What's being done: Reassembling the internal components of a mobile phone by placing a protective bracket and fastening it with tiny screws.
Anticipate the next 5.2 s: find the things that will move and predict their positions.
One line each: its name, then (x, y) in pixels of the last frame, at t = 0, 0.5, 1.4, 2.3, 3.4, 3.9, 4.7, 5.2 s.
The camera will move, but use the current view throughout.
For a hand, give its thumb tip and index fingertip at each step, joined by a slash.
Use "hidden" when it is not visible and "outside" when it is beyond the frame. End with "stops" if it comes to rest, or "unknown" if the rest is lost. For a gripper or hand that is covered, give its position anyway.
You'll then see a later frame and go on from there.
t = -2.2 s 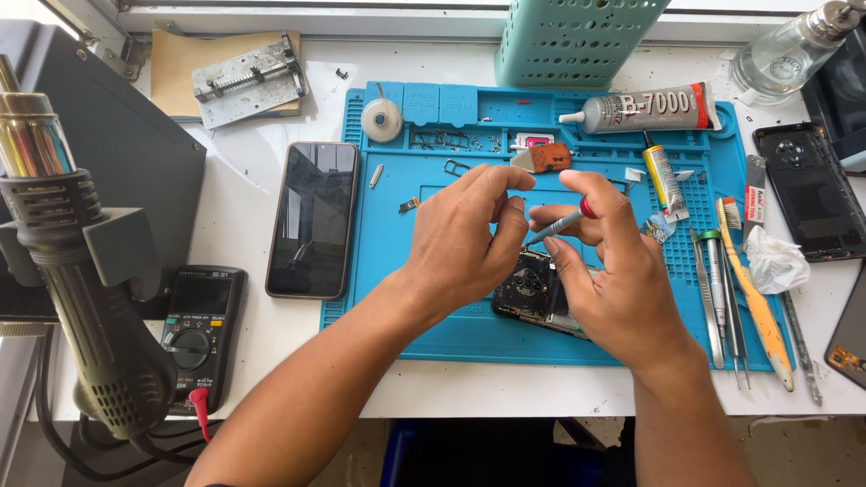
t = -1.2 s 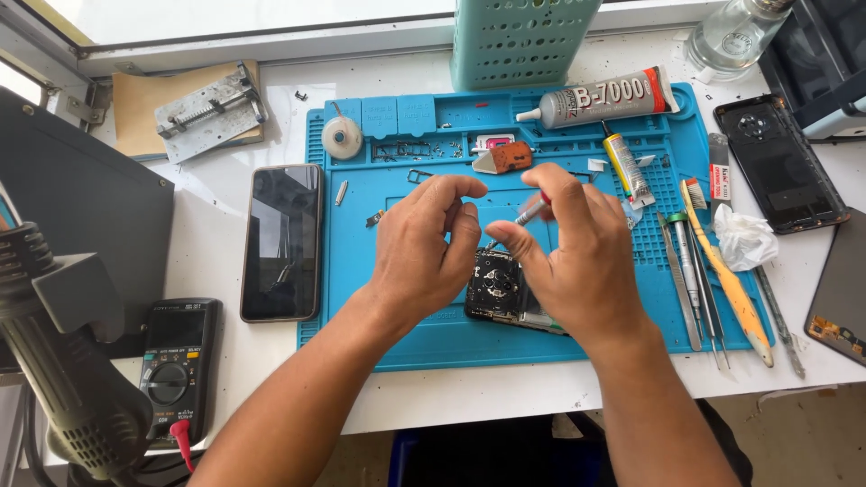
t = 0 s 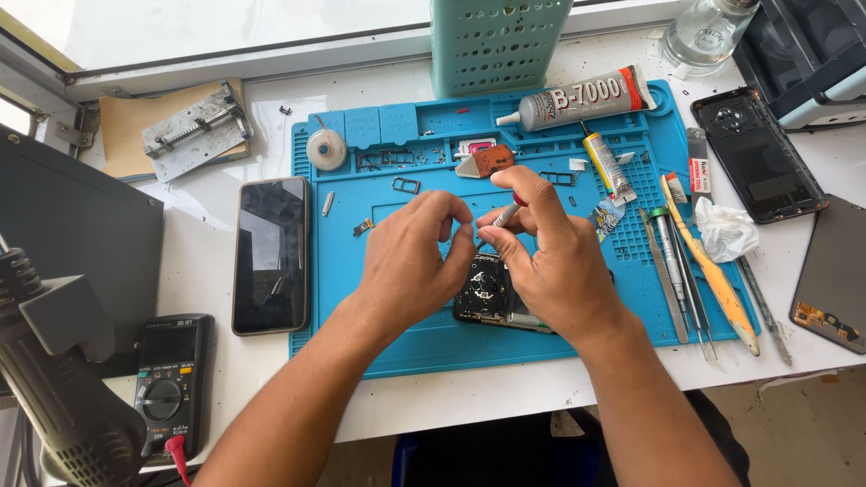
silver precision screwdriver with red cap: (505, 216) (510, 212) (513, 211) (513, 212) (521, 211) (583, 191) (575, 195) (579, 197)
left hand: (467, 229)/(466, 228) (461, 261)/(466, 256) (471, 252)/(463, 262) (465, 249)/(466, 262) (470, 221)/(464, 233) (469, 213)/(481, 222) (471, 213)/(484, 232) (470, 211)/(485, 232)
right hand: (482, 236)/(497, 179) (485, 232)/(503, 172) (486, 233)/(505, 170) (485, 232)/(505, 169) (490, 230)/(518, 166) (548, 194)/(610, 148) (540, 202)/(596, 158) (541, 207)/(600, 160)

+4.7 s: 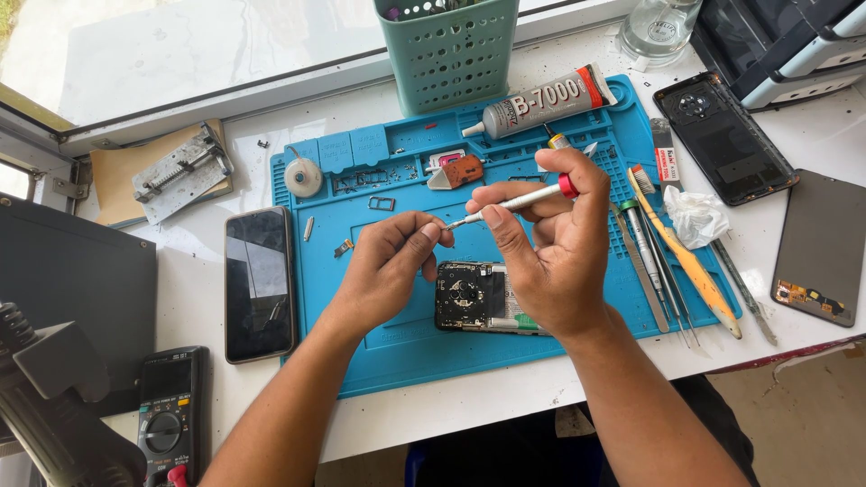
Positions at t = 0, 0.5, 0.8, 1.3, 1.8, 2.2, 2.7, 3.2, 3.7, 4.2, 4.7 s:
silver precision screwdriver with red cap: (520, 202) (521, 204) (519, 210) (530, 198) (527, 215) (516, 228) (510, 227) (498, 235) (504, 230) stops
left hand: (436, 226)/(452, 243) (435, 224)/(453, 243) (433, 225)/(453, 245) (437, 228)/(457, 242) (423, 222)/(450, 230) stops
right hand: (488, 211)/(533, 165) (489, 216)/(534, 167) (488, 222)/(530, 176) (497, 208)/(546, 154) (501, 224)/(537, 167) (497, 240)/(510, 179) (490, 244)/(499, 184) (489, 262)/(478, 199) (470, 254)/(498, 199) (469, 251)/(495, 200) (481, 246)/(488, 198)

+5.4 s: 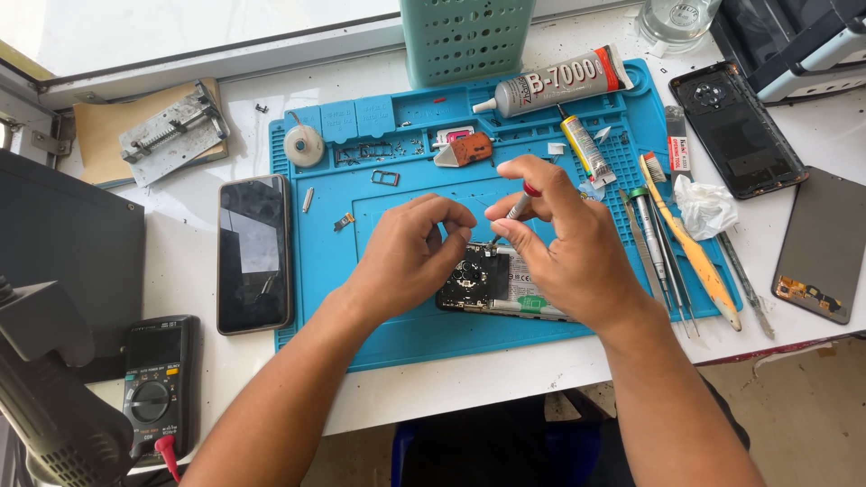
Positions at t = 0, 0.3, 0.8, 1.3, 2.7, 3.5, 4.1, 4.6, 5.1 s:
silver precision screwdriver with red cap: (517, 210) (527, 202) (546, 191) (562, 185) (483, 248) (471, 256) (457, 267) stops
left hand: (462, 231)/(471, 231) (478, 246)/(484, 234) (476, 229)/(480, 237) (466, 217)/(474, 233) (391, 173)/(411, 176) stops
right hand: (496, 226)/(503, 175) (504, 218)/(524, 164) (520, 204)/(555, 148) (539, 195)/(592, 136) (467, 268)/(472, 212) (457, 276)/(453, 220) (449, 284)/(434, 231) (443, 302)/(411, 276) (426, 287)/(439, 240)

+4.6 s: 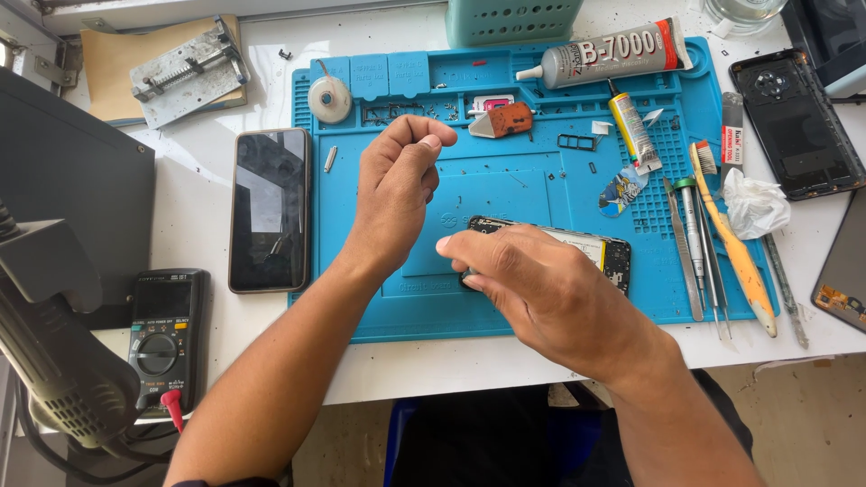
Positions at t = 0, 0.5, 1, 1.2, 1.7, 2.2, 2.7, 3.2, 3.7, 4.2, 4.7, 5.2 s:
silver precision screwdriver with red cap: (498, 239) (499, 236) (486, 243) (486, 249) (489, 249) (549, 199) (613, 177) (634, 174) (630, 175) (626, 179) (620, 185) (622, 185)
left hand: (432, 140)/(454, 143) (431, 140)/(451, 144) (432, 140)/(451, 142) (432, 140)/(454, 142) (442, 144)/(461, 148) (472, 165)/(481, 166) (525, 221)/(517, 224) (499, 198)/(509, 211) (506, 201)/(514, 211) (507, 202)/(511, 214) (506, 203)/(509, 214) (492, 203)/(514, 211)
right hand: (475, 279)/(449, 248) (461, 261)/(482, 211) (463, 266)/(465, 213) (479, 269)/(460, 218) (463, 277)/(465, 218) (510, 218)/(558, 146) (570, 173)/(638, 131) (598, 166)/(682, 123) (595, 167)/(678, 122) (593, 167)/(677, 125) (584, 180)/(666, 135) (586, 173)/(674, 130)

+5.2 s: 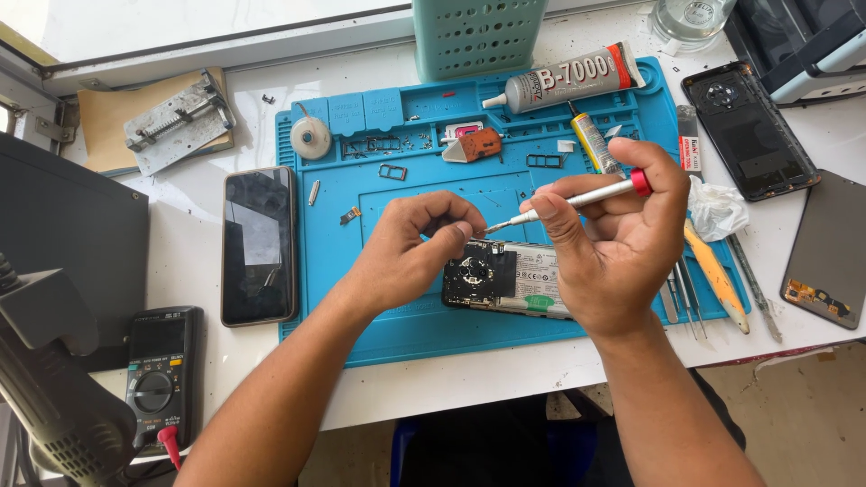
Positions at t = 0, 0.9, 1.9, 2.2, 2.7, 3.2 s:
silver precision screwdriver with red cap: (572, 203) (490, 225) (460, 215) (470, 213) (480, 207) (474, 215)
left hand: (462, 226)/(485, 232) (399, 180)/(418, 160) (389, 178)/(407, 159) (395, 181)/(413, 164) (404, 185)/(421, 166) (409, 191)/(427, 174)
right hand: (539, 195)/(611, 151) (460, 241)/(482, 197) (450, 232)/(436, 173) (466, 227)/(456, 167) (448, 230)/(470, 181) (460, 235)/(458, 177)

